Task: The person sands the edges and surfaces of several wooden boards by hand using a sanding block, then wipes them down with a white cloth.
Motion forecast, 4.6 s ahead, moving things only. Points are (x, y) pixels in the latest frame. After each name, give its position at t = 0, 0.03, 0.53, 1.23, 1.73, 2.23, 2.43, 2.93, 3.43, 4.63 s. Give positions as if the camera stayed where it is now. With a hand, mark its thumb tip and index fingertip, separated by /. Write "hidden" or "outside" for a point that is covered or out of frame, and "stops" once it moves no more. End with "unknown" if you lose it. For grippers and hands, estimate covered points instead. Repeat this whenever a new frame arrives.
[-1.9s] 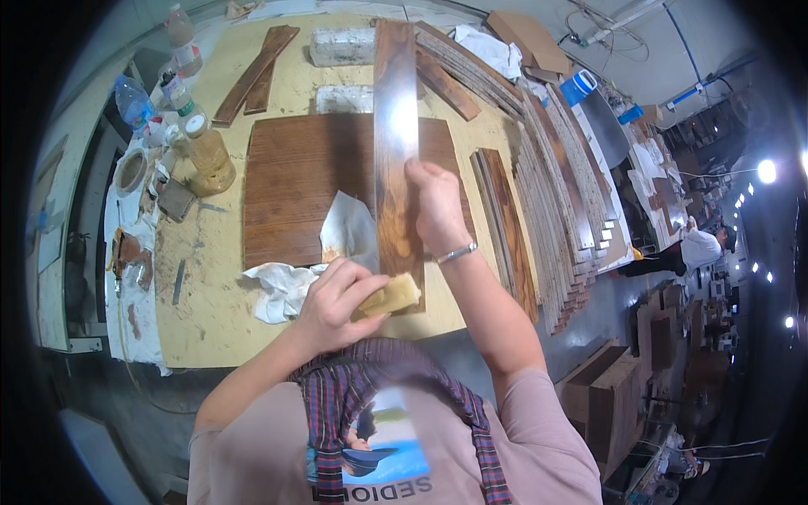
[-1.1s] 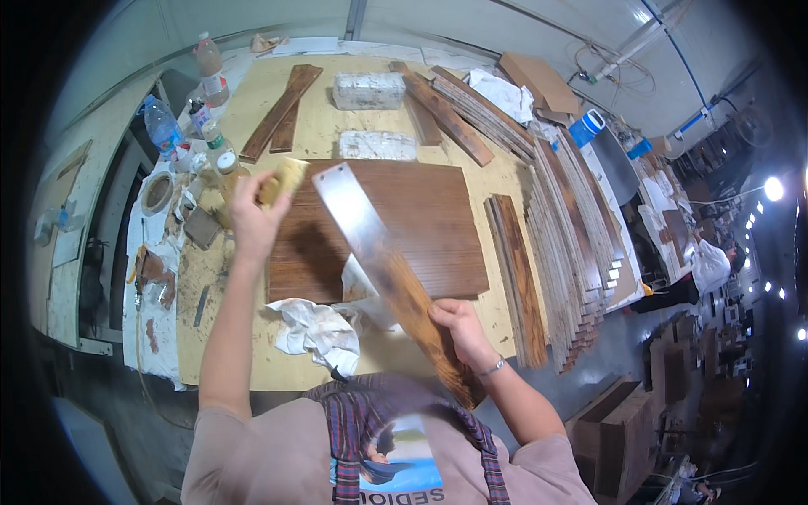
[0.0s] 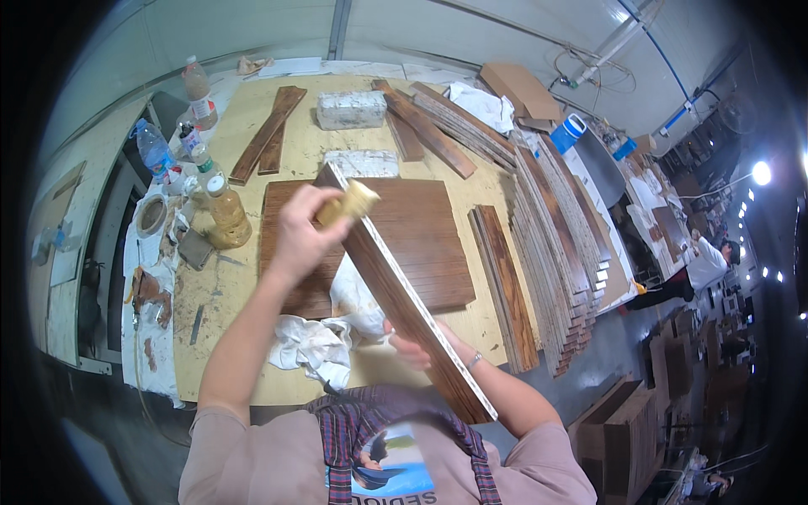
yellow sanding sponge: (347, 205) (334, 191) (312, 201) (274, 293) (280, 323) (358, 350) (306, 333) (416, 369) (413, 337) (383, 350)
flame-grained wooden board: (404, 297) (406, 299) (401, 316) (504, 277) (510, 283) stops
dark brown wooden board: hidden hidden hidden hidden (383, 308) (370, 318) (397, 299) (405, 268) (401, 263) (466, 238)
left hand: (344, 222)/(339, 198) (332, 207)/(326, 183) (310, 218)/(309, 203) (270, 303)/(271, 292) (278, 335)/(277, 320) (342, 358)/(342, 337) (304, 344)/(302, 326) (408, 380)/(414, 354) (402, 349)/(407, 323) (376, 369)/(378, 341)
right hand: (406, 315)/(388, 329) (408, 320)/(391, 335) (412, 342)/(406, 351) (511, 281)/(517, 276) (400, 318)/(404, 308) (391, 323)/(398, 317) (431, 312)/(444, 306) (408, 246)/(403, 257) (404, 250)/(401, 264) (458, 220)/(445, 228)

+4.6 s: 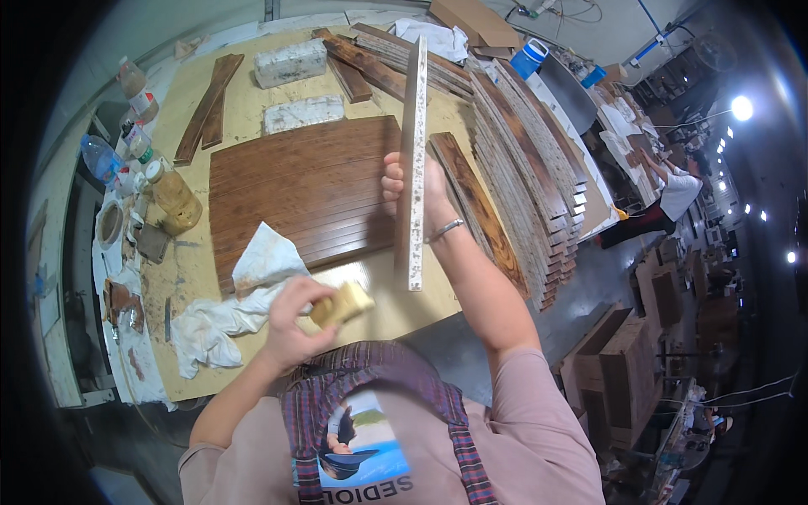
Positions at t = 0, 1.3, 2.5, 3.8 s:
yellow sanding sponge: (342, 304) (224, 199) (261, 269) (340, 299)
dark brown wooden board: (413, 164) (326, 253) (484, 206) (480, 210)
left hand: (339, 327)/(335, 295) (220, 211)/(217, 194) (258, 278)/(259, 262) (339, 323)/(332, 288)
right hand: (408, 150)/(393, 161) (379, 271)/(393, 286) (479, 212)/(484, 200) (364, 223)/(359, 233)

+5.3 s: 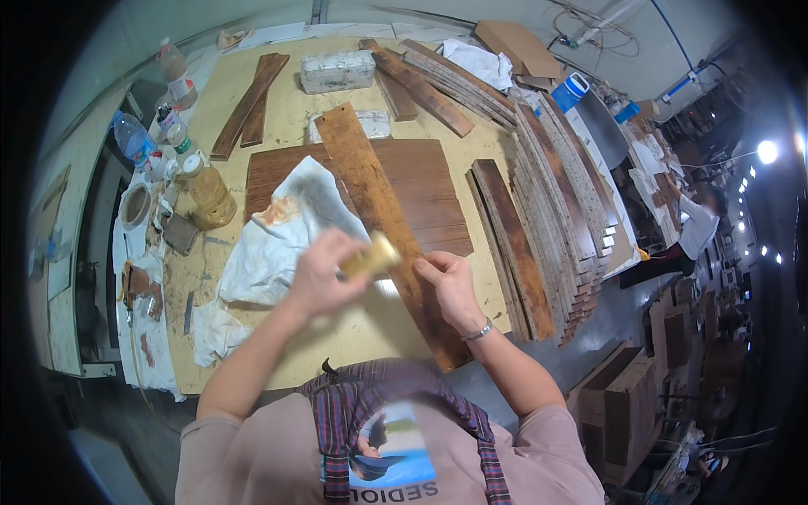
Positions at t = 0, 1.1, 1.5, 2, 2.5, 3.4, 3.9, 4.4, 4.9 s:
yellow sanding sponge: (370, 258) (375, 329) (376, 265) (342, 265) (260, 212) (213, 226) (162, 314) (165, 331) (165, 331)
orange-brown wooden board: (391, 234) (449, 185) (389, 222) (371, 247) (359, 261) (375, 277) (386, 269) (379, 259) (394, 263)
stained white cloth: (278, 246) (278, 246) (278, 246) (278, 246) (278, 246) (278, 246) (278, 246) (281, 259) (297, 247)
left hand: (365, 272)/(363, 251) (363, 341)/(375, 312) (371, 286)/(386, 258) (346, 273)/(348, 256) (272, 214)/(266, 193) (228, 230)/(212, 214) (176, 318)/(163, 315) (242, 300)/(233, 276) (267, 257)/(266, 254)
right hand: (416, 262)/(412, 264) (463, 177)/(456, 181) (404, 234)/(402, 237) (392, 261)/(387, 265) (401, 292)/(399, 296) (425, 315)/(428, 324) (428, 310)/(431, 318) (418, 298)/(419, 306) (425, 297)/(425, 304)

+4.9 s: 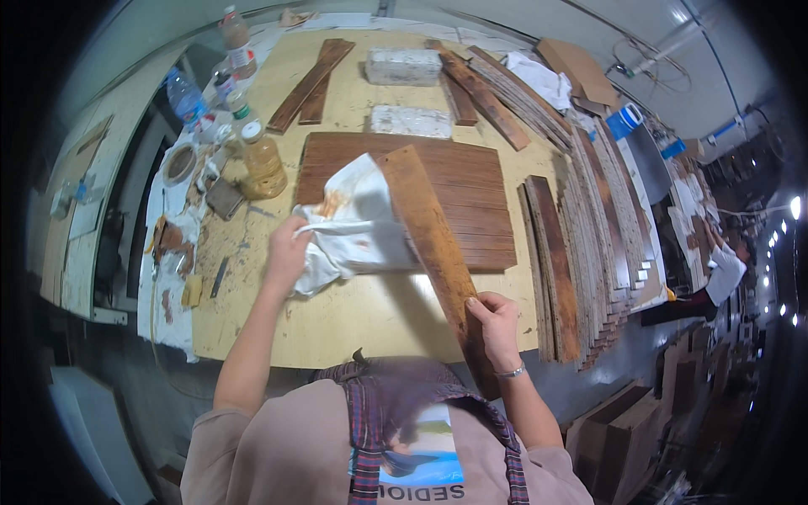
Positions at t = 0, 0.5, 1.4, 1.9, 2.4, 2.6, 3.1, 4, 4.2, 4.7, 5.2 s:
orange-brown wooden board: (443, 263) (437, 231) (472, 207) (501, 189) (476, 201) (478, 203) (477, 209) (436, 250) (437, 282) (469, 255) (524, 211)
stained white cloth: (351, 230) (447, 261) (441, 266) (463, 247) (413, 280) (415, 275) (406, 268) (466, 263) (383, 135) (456, 300) (434, 319)
left hand: (316, 234)/(315, 232) (429, 291)/(449, 280) (454, 295)/(459, 284) (438, 284)/(460, 267) (444, 263)/(450, 246) (444, 265)/(452, 248) (415, 261)/(426, 235) (463, 250)/(466, 240) (376, 120)/(371, 109) (468, 332)/(478, 315) (412, 340)/(438, 336)
right hand: (468, 301)/(466, 308) (464, 258)/(456, 255) (483, 216)/(477, 227) (503, 207)/(495, 213) (482, 220)/(471, 223) (484, 222)/(474, 224) (485, 227)/(474, 229) (458, 256)/(416, 264) (460, 284)/(404, 312) (495, 262)/(443, 269) (549, 209)/(502, 186)

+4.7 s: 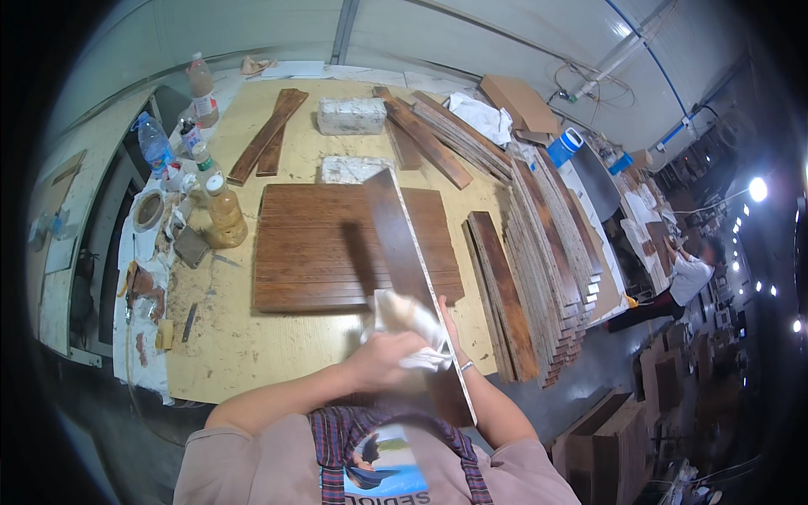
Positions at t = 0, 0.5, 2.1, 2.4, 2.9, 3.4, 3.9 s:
orange-brown wooden board: (417, 290) (461, 245) (387, 253) (387, 300) (390, 318) (375, 333) (383, 337)
stained white cloth: (407, 332) (394, 353) (393, 283) (298, 196) (305, 270) (289, 311) (272, 335)
left hand: (420, 359)/(427, 343) (372, 373)/(395, 367) (402, 314)/(411, 287) (299, 168)/(301, 162) (315, 210)/(329, 214) (293, 260)/(304, 262) (214, 243)/(195, 233)
right hand: (442, 294)/(394, 305) (484, 240)/(439, 223) (419, 264)/(380, 269) (424, 325)/(396, 337) (423, 350)/(401, 361) (413, 368)/(400, 368) (404, 383)/(397, 371)

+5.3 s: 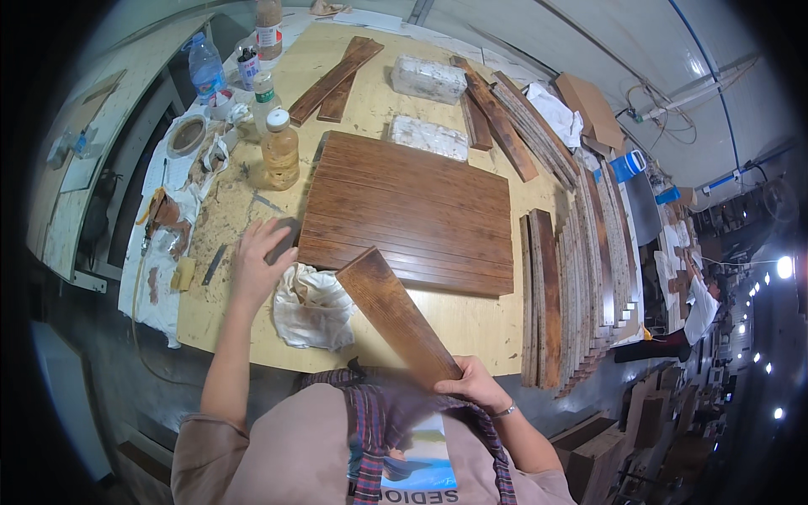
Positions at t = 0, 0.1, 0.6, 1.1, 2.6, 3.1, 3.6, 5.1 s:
orange-brown wooden board: (419, 347) (415, 349) (405, 344) (412, 329) (434, 312) (445, 316) (454, 303) (443, 308)
gray sanding block: (279, 240) (276, 232) (276, 232) (276, 232) (365, 299) (357, 295) (351, 296) (310, 267)
left hand: (291, 254)/(288, 229) (315, 264)/(317, 244) (335, 285)/(339, 289) (337, 320)/(343, 301) (337, 334)/(352, 288) (339, 333)/(354, 287) (340, 341)/(355, 309) (369, 319)/(363, 301)
right hand: (435, 385)/(429, 373) (435, 387)/(431, 374) (420, 368)/(438, 345) (391, 347)/(396, 306) (414, 329)/(409, 291) (425, 337)/(417, 299) (427, 313)/(428, 282) (415, 308)/(428, 281)

